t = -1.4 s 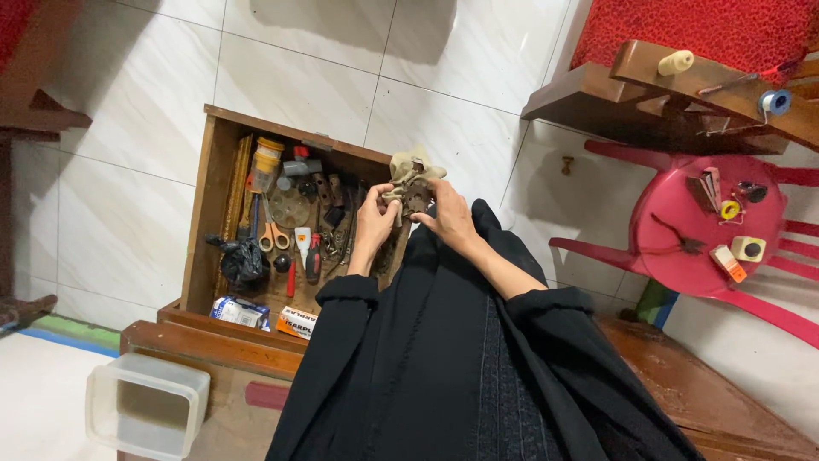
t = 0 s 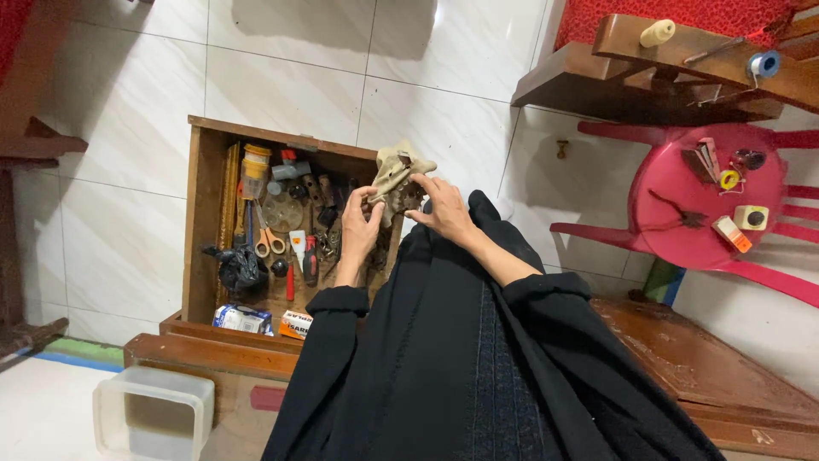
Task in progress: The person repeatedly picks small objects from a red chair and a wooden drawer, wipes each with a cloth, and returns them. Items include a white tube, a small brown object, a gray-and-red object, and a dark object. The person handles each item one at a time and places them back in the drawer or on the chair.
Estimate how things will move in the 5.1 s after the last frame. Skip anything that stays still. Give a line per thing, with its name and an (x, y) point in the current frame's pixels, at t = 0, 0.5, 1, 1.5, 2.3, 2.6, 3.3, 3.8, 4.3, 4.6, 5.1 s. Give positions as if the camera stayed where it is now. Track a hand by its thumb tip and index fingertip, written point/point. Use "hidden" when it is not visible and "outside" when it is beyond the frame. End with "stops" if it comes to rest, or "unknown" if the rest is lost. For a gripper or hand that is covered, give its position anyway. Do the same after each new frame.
rusty brown toothed metal disc: (409, 195) (412, 194) (401, 197) (412, 196) (401, 202) (409, 201) (405, 211) (405, 206) (406, 216) (406, 219) (402, 211)
left hand: (383, 204)/(375, 190) (386, 200)/(380, 184) (385, 202)/(381, 183) (361, 196)/(352, 185) (385, 210)/(379, 191) (408, 219)/(396, 194) (389, 210)/(391, 190) (405, 213)/(395, 196) (401, 223)/(393, 222) (402, 232)/(393, 228) (392, 218)/(383, 217)
right hand: (408, 215)/(411, 174) (407, 215)/(412, 171) (393, 218)/(398, 176) (401, 214)/(414, 176) (405, 203)/(415, 192) (419, 196)/(427, 186) (408, 205)/(410, 197) (410, 216)/(421, 196) (412, 215)/(416, 207) (412, 216)/(414, 205) (413, 202)/(415, 194)

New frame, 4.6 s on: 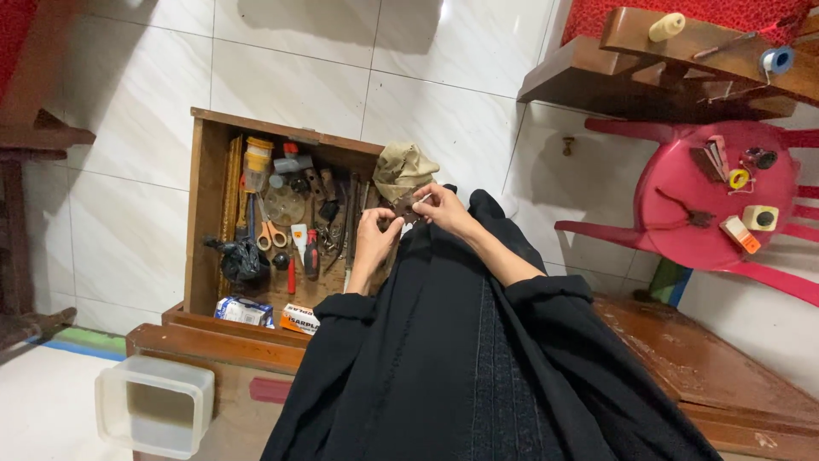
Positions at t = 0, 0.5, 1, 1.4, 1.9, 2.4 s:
rusty brown toothed metal disc: (407, 209) (403, 201) (400, 206) (397, 204) (378, 204) (351, 211)
left hand: (402, 221)/(394, 218) (393, 208)/(384, 207) (394, 210)/(385, 209) (391, 205)/(382, 204) (371, 210)/(361, 205) (347, 219)/(338, 207)

